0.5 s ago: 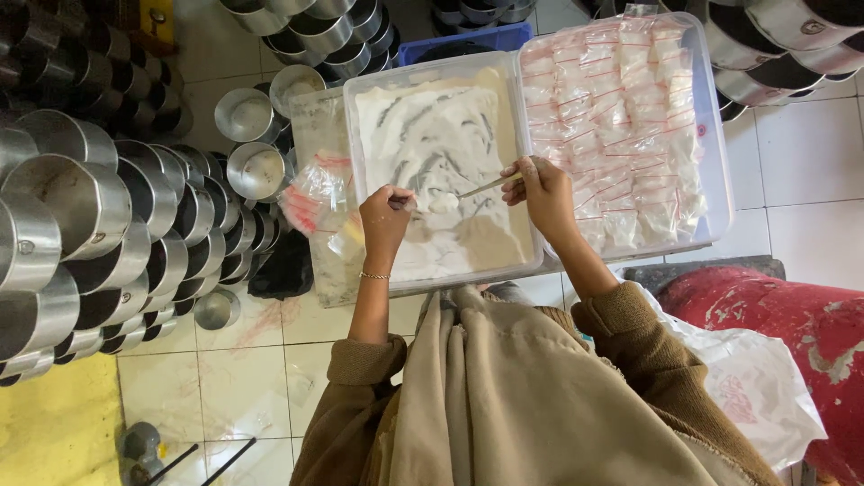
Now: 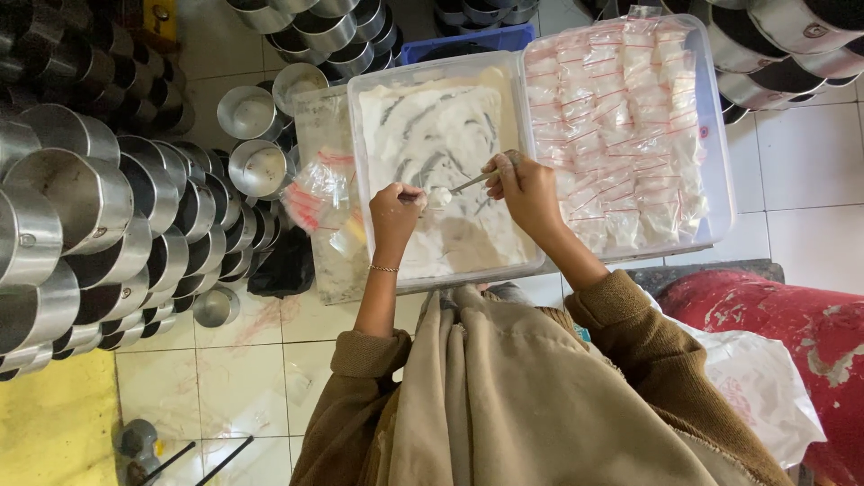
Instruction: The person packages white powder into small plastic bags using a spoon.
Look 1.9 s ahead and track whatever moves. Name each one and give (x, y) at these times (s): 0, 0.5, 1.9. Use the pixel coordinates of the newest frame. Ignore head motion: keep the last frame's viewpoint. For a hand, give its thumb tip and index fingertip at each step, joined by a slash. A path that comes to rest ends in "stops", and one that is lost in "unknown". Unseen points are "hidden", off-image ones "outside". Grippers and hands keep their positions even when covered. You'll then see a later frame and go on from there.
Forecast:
metal spoon: (468, 184) hidden (489, 260)
small clear plastic zip bag: (416, 204) (426, 206) (435, 217)
left hand: (422, 195)/(418, 193) (426, 193)/(423, 192) (433, 211)/(422, 191)
right hand: (500, 157)/(489, 171) (458, 230)/(458, 219) (453, 212)/(454, 205)

